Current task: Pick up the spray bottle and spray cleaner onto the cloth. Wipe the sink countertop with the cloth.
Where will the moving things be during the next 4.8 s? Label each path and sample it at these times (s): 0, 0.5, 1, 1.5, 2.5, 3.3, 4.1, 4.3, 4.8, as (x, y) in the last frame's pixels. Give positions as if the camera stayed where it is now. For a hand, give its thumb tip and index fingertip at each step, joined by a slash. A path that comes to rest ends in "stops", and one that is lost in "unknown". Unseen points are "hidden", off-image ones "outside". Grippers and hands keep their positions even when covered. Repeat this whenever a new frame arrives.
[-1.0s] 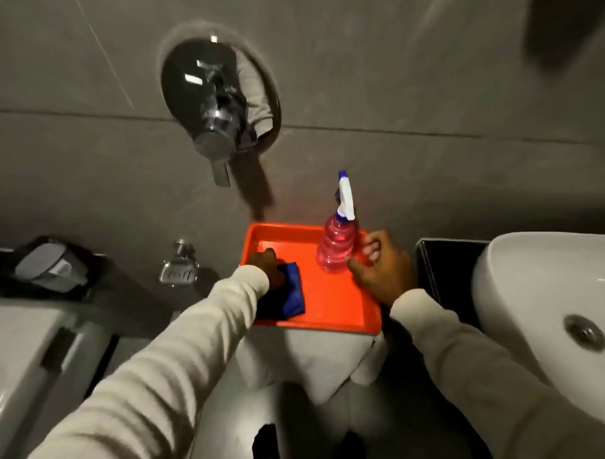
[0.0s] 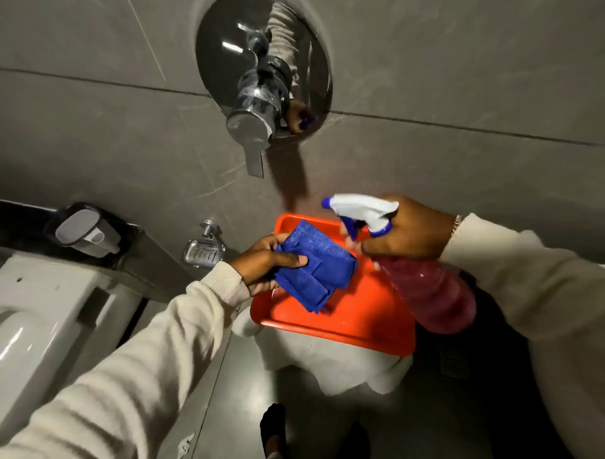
pink spray bottle with white trigger head: (412, 273) (447, 321) (448, 337) (413, 284) (350, 240) stops
folded blue cloth: (315, 266) (320, 280) (309, 291) (308, 290) (363, 331) outside outside outside outside
left hand: (305, 265)/(316, 247) (308, 285)/(323, 257) (296, 298)/(314, 268) (293, 295)/(310, 266) (345, 327)/(366, 301) outside outside outside outside
right hand: (354, 250)/(330, 211) (365, 313)/(366, 271) (364, 328)/(395, 303) (366, 263)/(363, 242) (411, 267)/(400, 264) outside outside outside outside

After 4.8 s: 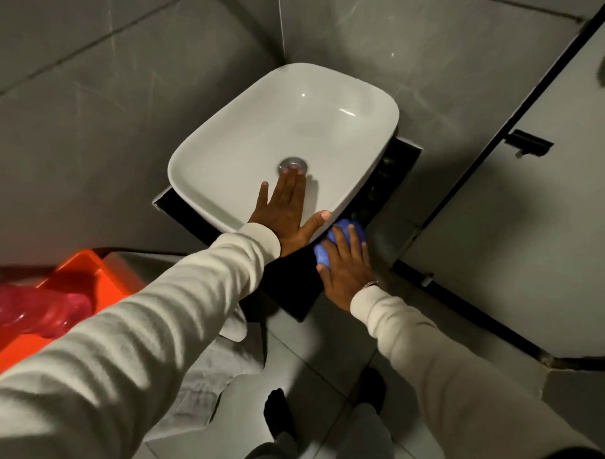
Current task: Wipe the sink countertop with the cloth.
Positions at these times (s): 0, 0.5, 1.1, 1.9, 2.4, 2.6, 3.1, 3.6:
folded blue cloth: (338, 243) (366, 213) (385, 190) (405, 152) (398, 161) (386, 190) (324, 262) (274, 299)
left hand: (324, 215)/(300, 173) (335, 202)/(301, 166) (365, 184)/(324, 146) (379, 160)/(338, 127) (377, 153)/(331, 125) (376, 154)/(332, 129) (334, 219)/(304, 176) (270, 296)/(273, 298)
right hand: (322, 265)/(324, 238) (356, 237)/(351, 212) (376, 206)/(375, 181) (389, 168)/(392, 146) (382, 179)/(385, 157) (359, 211)/(360, 185) (300, 283)/(305, 251) (268, 317)/(284, 277)

